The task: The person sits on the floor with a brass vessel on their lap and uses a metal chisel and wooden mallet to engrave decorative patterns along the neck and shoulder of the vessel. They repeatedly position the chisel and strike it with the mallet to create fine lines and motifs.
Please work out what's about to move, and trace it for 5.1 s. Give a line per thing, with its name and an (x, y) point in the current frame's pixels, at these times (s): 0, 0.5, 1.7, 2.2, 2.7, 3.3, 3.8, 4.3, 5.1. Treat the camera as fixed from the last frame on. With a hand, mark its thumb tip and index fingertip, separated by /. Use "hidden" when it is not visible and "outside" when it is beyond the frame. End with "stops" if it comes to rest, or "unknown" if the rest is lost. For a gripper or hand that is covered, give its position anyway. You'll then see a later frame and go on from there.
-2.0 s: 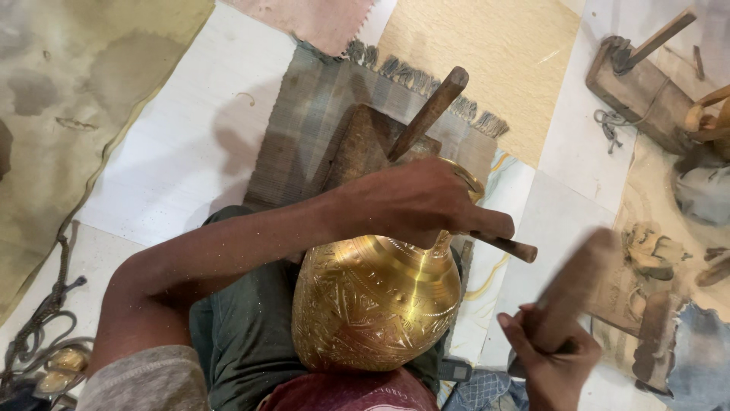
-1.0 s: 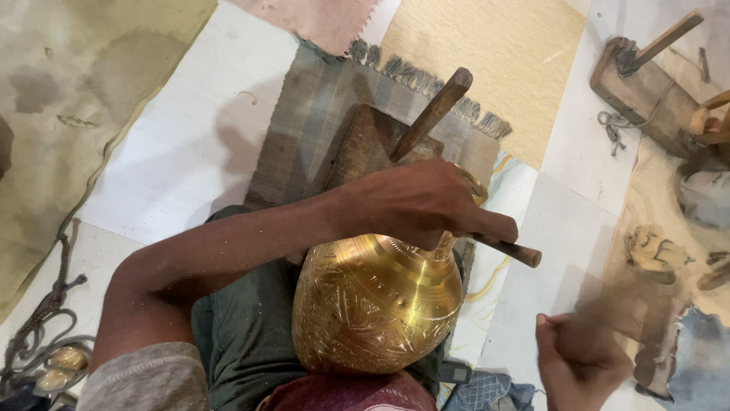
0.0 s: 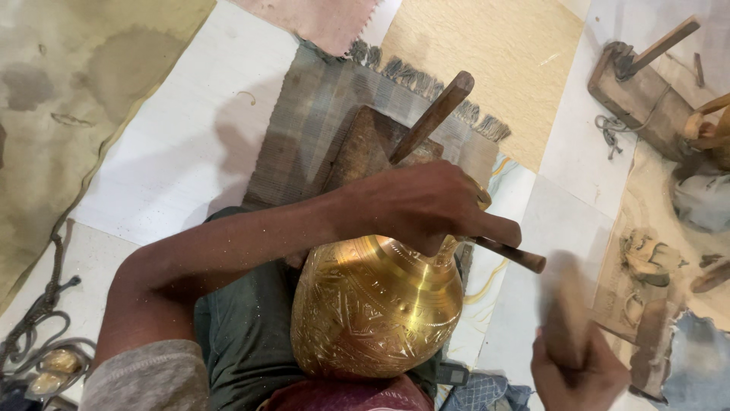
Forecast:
engraved brass vessel: (379, 296) (377, 293) (375, 291) (374, 290) (374, 288) (372, 285) (373, 283) (371, 283) (369, 271)
wooden stick mallet: (566, 317) (622, 343) (605, 342) (628, 351) (643, 361) (582, 325) (615, 346) (647, 384) (604, 369)
right hand: (544, 335)/(553, 337) (540, 334)/(544, 338) (548, 330)/(560, 332) (550, 330)/(581, 316) (550, 337)/(556, 342) (552, 343)/(558, 347) (576, 339)/(566, 346) (579, 356)/(574, 369) (564, 329)/(575, 342)

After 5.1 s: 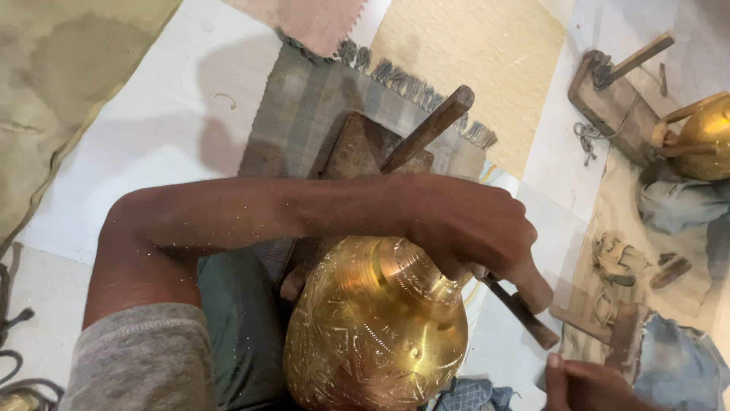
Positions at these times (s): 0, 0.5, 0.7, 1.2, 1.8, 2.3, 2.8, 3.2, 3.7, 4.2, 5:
engraved brass vessel: (379, 316) (380, 312) (380, 311) (378, 309) (379, 309) (384, 310) (413, 335) (413, 340) (406, 347) stops
metal chisel: (517, 308) (513, 311) (514, 312) (512, 311) (512, 308) (511, 197) (461, 241) (456, 261) (457, 254) stops
wooden stick mallet: (605, 400) (564, 381) (558, 382) (564, 380) (591, 393) (532, 351) (470, 316) (528, 268) (517, 223) (491, 206) (506, 157)
left hand: (488, 269)/(523, 301) (492, 273)/(518, 300) (489, 268)/(512, 292) (483, 271)/(520, 296) (489, 270)/(523, 302) (497, 213)/(537, 217) (459, 266)/(473, 241) (440, 258)/(462, 247) (435, 255)/(458, 242) (430, 254)/(454, 236) (433, 254)/(452, 245)
right hand: (565, 358)/(575, 370) (556, 358)/(555, 365) (563, 354)/(561, 365) (579, 359)/(575, 360) (566, 360)/(569, 365) (479, 344)/(486, 341) (426, 345)/(430, 341) (493, 335)/(515, 323) (615, 346)/(608, 296) (583, 327)/(585, 282) (569, 308)/(590, 293)

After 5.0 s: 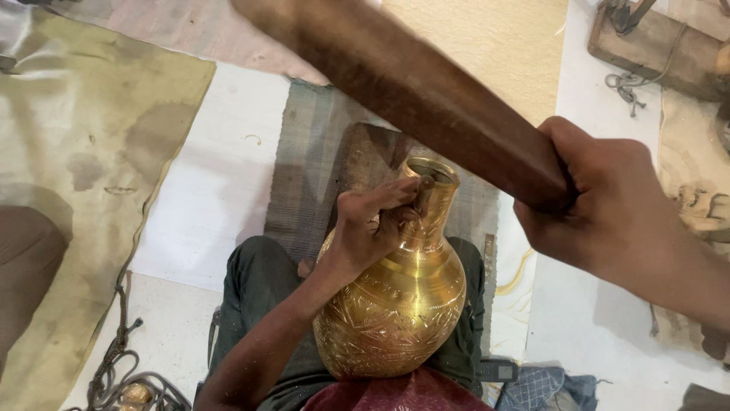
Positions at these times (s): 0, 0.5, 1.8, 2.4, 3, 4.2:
engraved brass vessel: (392, 285) (392, 286) (409, 285) stops
metal chisel: (423, 198) (422, 198) (463, 193) (463, 252) (458, 263) (455, 264)
wooden stick mallet: (416, 91) (424, 89) (504, 267) (468, 305) (497, 320) (491, 331)
left hand: (405, 204)/(417, 190) (400, 200)/(418, 186) (441, 205)/(466, 188) (420, 228)/(477, 241) (421, 228)/(460, 253) (424, 235)/(449, 253)
right hand: (519, 214)/(534, 193) (506, 204)/(527, 181) (474, 306)/(484, 301) (454, 331)/(464, 333) (463, 323)/(470, 319) (463, 320)/(467, 323)

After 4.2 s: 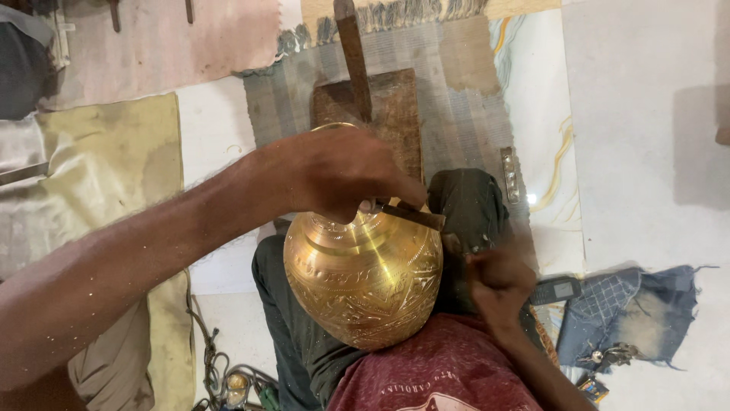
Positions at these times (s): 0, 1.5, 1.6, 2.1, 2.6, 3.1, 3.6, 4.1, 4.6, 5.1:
metal chisel: (408, 213) (413, 209) (413, 210) (412, 207) (413, 205) (416, 202) stops
wooden stick mallet: (502, 260) (534, 259) (482, 238) (531, 259) (470, 240) (485, 235) (522, 246) (484, 240) (494, 242) (532, 256)
left hand: (363, 196)/(398, 205) (370, 194)/(424, 204) (370, 193)/(423, 204) (370, 197)/(418, 203) (377, 202)/(419, 204) (372, 195)/(421, 200) (370, 195)/(421, 199) (370, 194)/(420, 199) (367, 195)/(421, 198) (368, 190)/(425, 193)
right hand: (468, 257)/(472, 259) (474, 250)/(488, 248) (465, 264)/(471, 249) (474, 252)/(489, 242) (465, 268)/(468, 255) (469, 261)/(474, 247) (474, 257)/(477, 253) (460, 264)/(465, 255) (461, 261)/(464, 262) (479, 258)/(487, 252)

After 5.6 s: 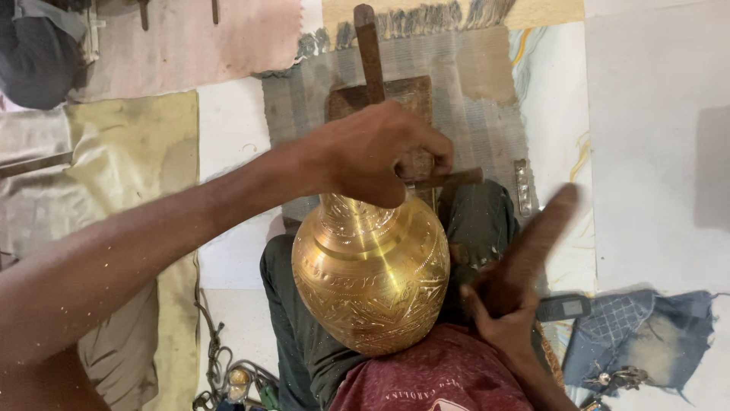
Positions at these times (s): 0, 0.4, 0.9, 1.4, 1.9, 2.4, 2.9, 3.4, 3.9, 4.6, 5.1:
metal chisel: (443, 180) (437, 201) (437, 210) (436, 209) (439, 207) (440, 205) (441, 203) (439, 199) (441, 196) (442, 194) (444, 191)
wooden stick mallet: (530, 249) (512, 244) (505, 248) (501, 251) (529, 258) (546, 263) (497, 246) (530, 253) (543, 250) (538, 248) (553, 245)
left hand: (388, 183)/(427, 181) (381, 188)/(417, 190) (397, 189)/(442, 194) (392, 190)/(439, 195) (391, 187)/(423, 192) (395, 187)/(435, 194) (397, 187)/(438, 190) (394, 186)/(431, 191) (398, 179)/(439, 183) (401, 180)/(441, 181) (402, 178)/(445, 179)
right hand: (464, 290)/(475, 278) (460, 283)/(470, 274) (461, 278)/(475, 272) (462, 281)/(471, 278) (470, 276)/(483, 276) (470, 268)/(485, 266) (467, 283)/(473, 277) (479, 273)/(482, 279) (475, 273)/(483, 272) stops

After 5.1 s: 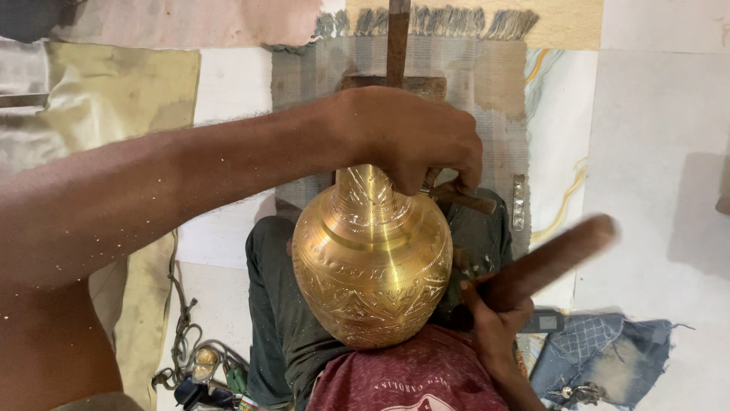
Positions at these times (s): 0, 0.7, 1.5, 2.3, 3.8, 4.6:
wooden stick mallet: (544, 265) (531, 259) (557, 267) (512, 244) (496, 240) (527, 251)
left hand: (420, 180)/(462, 187) (422, 176)/(462, 183) (419, 181)/(461, 177) (419, 186)/(455, 178) (420, 182)/(451, 174) (416, 182)/(448, 172)

